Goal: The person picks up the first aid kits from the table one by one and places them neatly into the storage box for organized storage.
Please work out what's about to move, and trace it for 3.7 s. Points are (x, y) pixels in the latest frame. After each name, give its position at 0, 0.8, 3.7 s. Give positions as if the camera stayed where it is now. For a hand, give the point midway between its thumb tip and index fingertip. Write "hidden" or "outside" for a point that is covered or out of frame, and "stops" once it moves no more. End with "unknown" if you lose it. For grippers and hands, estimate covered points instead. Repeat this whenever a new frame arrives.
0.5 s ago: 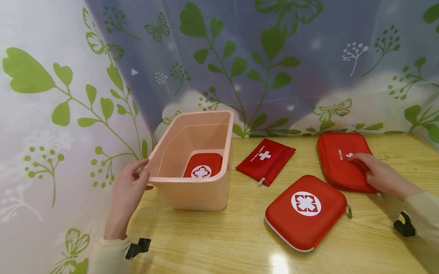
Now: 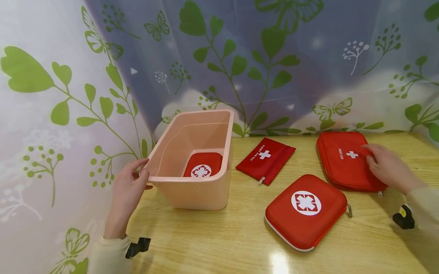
right hand: (357, 152) (354, 156) (366, 154)

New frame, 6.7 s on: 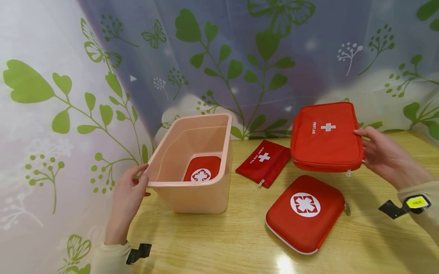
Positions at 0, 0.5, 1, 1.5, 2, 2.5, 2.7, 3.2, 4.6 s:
large red soft first aid bag: (327, 135) (321, 129) (315, 124) (307, 121) (301, 120) (293, 119) (289, 117) (278, 117) (246, 118)

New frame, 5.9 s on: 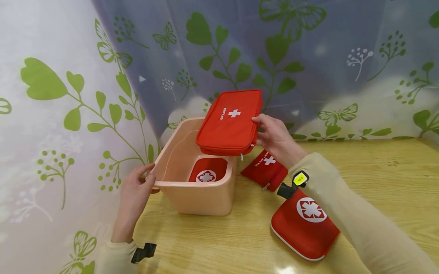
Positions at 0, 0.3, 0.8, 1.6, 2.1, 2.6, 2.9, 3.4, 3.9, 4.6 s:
large red soft first aid bag: (230, 121) (225, 123) (216, 125) (205, 135) (198, 146) (208, 162) stops
right hand: (250, 118) (245, 119) (235, 122) (220, 129) (210, 136) (213, 140) (216, 142) unknown

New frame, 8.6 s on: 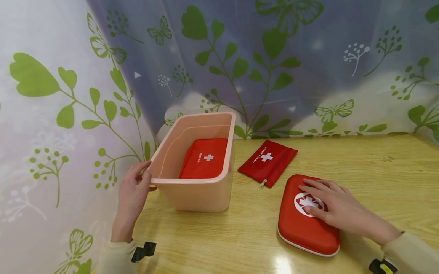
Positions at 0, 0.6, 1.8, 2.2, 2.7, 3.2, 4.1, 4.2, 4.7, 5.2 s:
right hand: (297, 195) (297, 196) (303, 191) (305, 188) (315, 186) (319, 187) stops

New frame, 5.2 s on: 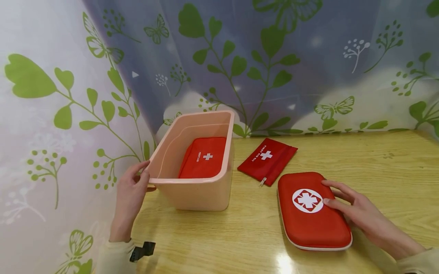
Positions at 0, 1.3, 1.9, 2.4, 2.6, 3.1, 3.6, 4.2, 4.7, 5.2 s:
red hard-shell first aid case with white trim: (313, 209) (310, 181) (309, 174) (308, 172) (307, 170) (303, 164) (300, 156) (298, 149) (295, 143) (293, 139)
right hand: (317, 187) (319, 162) (319, 156) (319, 153) (317, 151) (314, 146) (313, 139) (311, 132) (309, 126) (308, 122)

